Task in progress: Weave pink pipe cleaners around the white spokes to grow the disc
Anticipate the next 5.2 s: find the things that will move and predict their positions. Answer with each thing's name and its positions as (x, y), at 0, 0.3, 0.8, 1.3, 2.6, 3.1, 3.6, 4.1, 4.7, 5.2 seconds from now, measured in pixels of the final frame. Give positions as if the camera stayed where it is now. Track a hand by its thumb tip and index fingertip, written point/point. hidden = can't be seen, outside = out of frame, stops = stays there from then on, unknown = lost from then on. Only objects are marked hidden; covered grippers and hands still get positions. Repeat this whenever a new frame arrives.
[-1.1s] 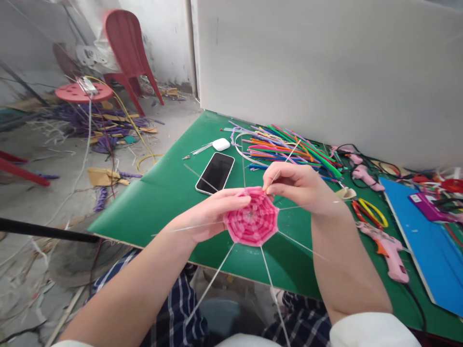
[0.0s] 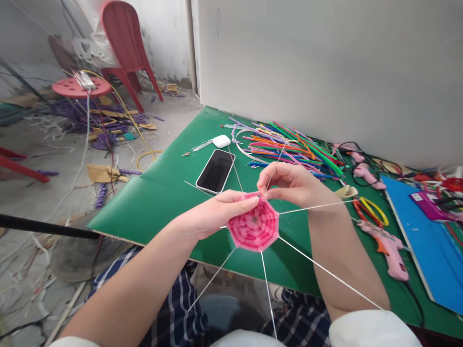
pink woven disc with white spokes: (254, 223) (254, 224) (252, 212) (248, 205) (242, 197) (248, 204) (245, 209) stops
left hand: (262, 201)/(266, 215) (263, 204)/(263, 219) (261, 194)/(264, 203) (255, 189)/(258, 197) (247, 183)/(245, 180) (202, 173)/(218, 164) (243, 194)/(246, 192) (242, 193)/(242, 193) (243, 192)/(244, 189) (245, 193)/(245, 185)
right hand: (263, 197)/(263, 188) (263, 197)/(265, 192) (259, 189)/(258, 189) (264, 191)/(258, 188) (255, 187)/(251, 181) (262, 188)/(256, 185) (255, 194)/(249, 194) (255, 193)/(248, 193) (255, 192)/(249, 191) (257, 191)/(250, 190)

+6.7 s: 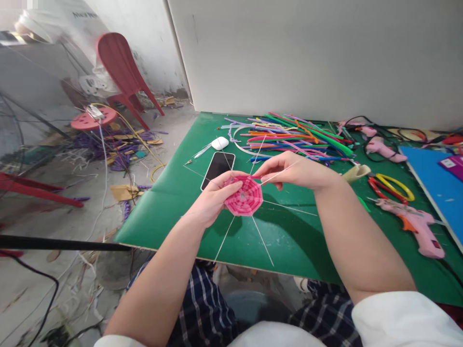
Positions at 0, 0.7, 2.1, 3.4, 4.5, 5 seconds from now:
pink woven disc with white spokes: (243, 195) (237, 185) (244, 193) stops
long pink pipe cleaner: (272, 182) (303, 111) (357, 140) (352, 138) (132, 251) (117, 155)
left hand: (245, 183)/(250, 178) (234, 174)/(238, 166) (245, 182)/(250, 174) (247, 184)/(252, 184) (245, 185)/(249, 187) (241, 181)/(246, 182)
right hand: (262, 182)/(254, 180) (255, 156)/(249, 153) (255, 179)/(252, 175) (251, 179)/(258, 166) (247, 182)/(251, 180) (248, 179)/(252, 180)

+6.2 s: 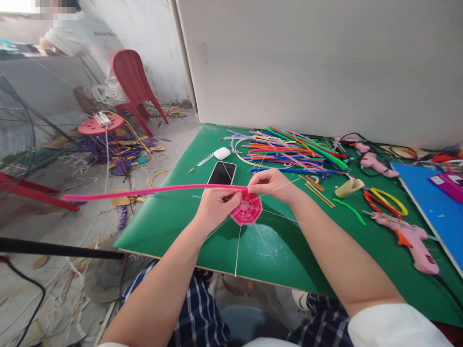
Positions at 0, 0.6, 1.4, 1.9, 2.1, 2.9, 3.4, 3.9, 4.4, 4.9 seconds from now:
pink woven disc with white spokes: (246, 206) (247, 207) (287, 260) (284, 281) (287, 270) (299, 263) (292, 247) (277, 220) (272, 215) (275, 218)
long pink pipe cleaner: (156, 191) (172, 182) (287, 166) (331, 211) (311, 213) (309, 204) (320, 202) (355, 208) (387, 255) (369, 236)
left hand: (241, 194)/(245, 196) (248, 192)/(254, 194) (299, 247)/(293, 260) (301, 269)/(303, 283) (299, 254)/(296, 266) (306, 246)/(292, 264) (295, 228)/(298, 235) (279, 200)/(281, 208) (280, 202)/(279, 200) (281, 204)/(279, 201)
right hand: (247, 191)/(248, 191) (258, 190)/(259, 190) (296, 233)/(299, 238) (308, 238)/(306, 235) (302, 220)/(299, 224) (301, 226)/(300, 231) (308, 214)/(308, 218) (305, 209)/(309, 214) (292, 211)/(296, 212) (288, 210)/(287, 208)

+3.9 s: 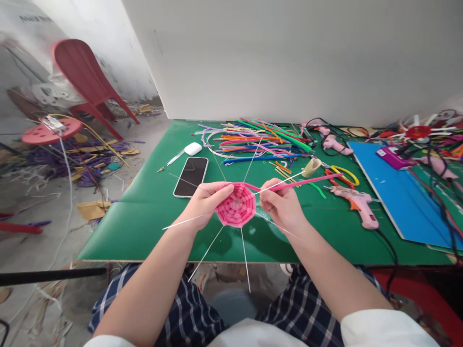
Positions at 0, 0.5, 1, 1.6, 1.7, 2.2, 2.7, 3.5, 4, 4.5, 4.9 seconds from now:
pink woven disc with white spokes: (236, 204) (234, 202) (238, 203) (242, 203) (241, 204) (240, 205) (239, 203) (239, 202) (245, 208) (243, 207) (241, 205)
long pink pipe cleaner: (298, 183) (323, 218) (312, 205) (309, 189) (307, 189) (322, 203) (324, 212) (316, 217) (307, 198) (307, 194) (318, 200)
left hand: (235, 186)/(239, 193) (239, 188)/(241, 186) (242, 190)/(242, 188) (243, 199)/(250, 187) (247, 202)/(252, 193) (247, 197)/(253, 200) (246, 196)/(248, 191) (245, 194)/(246, 188) (251, 199)/(252, 196) (250, 197)/(251, 196) (249, 196)/(250, 195)
right hand: (259, 191)/(264, 195) (250, 194)/(255, 195) (248, 194)/(249, 193) (253, 191)/(260, 194) (253, 193)/(260, 195) (250, 194)/(256, 195) (251, 198)/(257, 199) (253, 197)/(255, 196) (251, 197)/(252, 194) (252, 194)/(254, 192) (252, 192)/(255, 194)

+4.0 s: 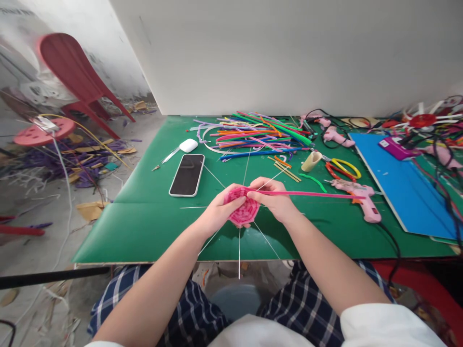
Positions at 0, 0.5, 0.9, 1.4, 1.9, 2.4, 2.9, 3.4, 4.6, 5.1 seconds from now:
long pink pipe cleaner: (307, 194) (307, 189) (318, 195) (316, 207) (338, 196) (341, 204) (349, 252) (197, 177) (235, 146) (241, 159)

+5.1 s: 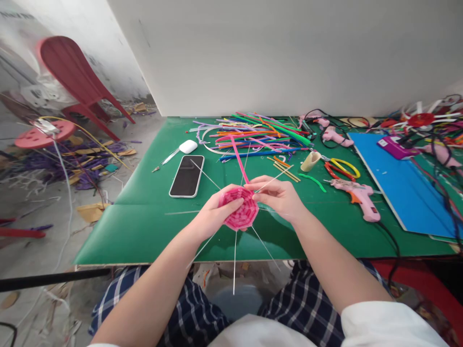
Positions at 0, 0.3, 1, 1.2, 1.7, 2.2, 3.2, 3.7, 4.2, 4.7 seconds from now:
pink woven disc with white spokes: (239, 208) (240, 218) (245, 224) (243, 223) (236, 212) (228, 202) (233, 202) (234, 203) (233, 199) (232, 198)
long pink pipe cleaner: (239, 160) (252, 157) (266, 170) (268, 181) (273, 208) (277, 233) (273, 260) (289, 267) (247, 261) (255, 263)
left hand: (246, 199)/(249, 196) (249, 208)/(255, 206) (246, 218)/(261, 211) (246, 217)/(260, 213) (243, 202)/(248, 198) (236, 192)/(239, 187) (243, 194)/(246, 193) (244, 197)/(247, 198) (241, 190)/(245, 188) (240, 190)/(243, 183)
right hand: (252, 198)/(247, 188) (260, 205)/(251, 192) (273, 211)/(258, 205) (270, 213)/(263, 206) (268, 205)/(255, 199) (260, 203)/(247, 194) (257, 200)/(249, 195) (256, 200)/(252, 200) (251, 193)/(251, 193) (248, 194)/(249, 188)

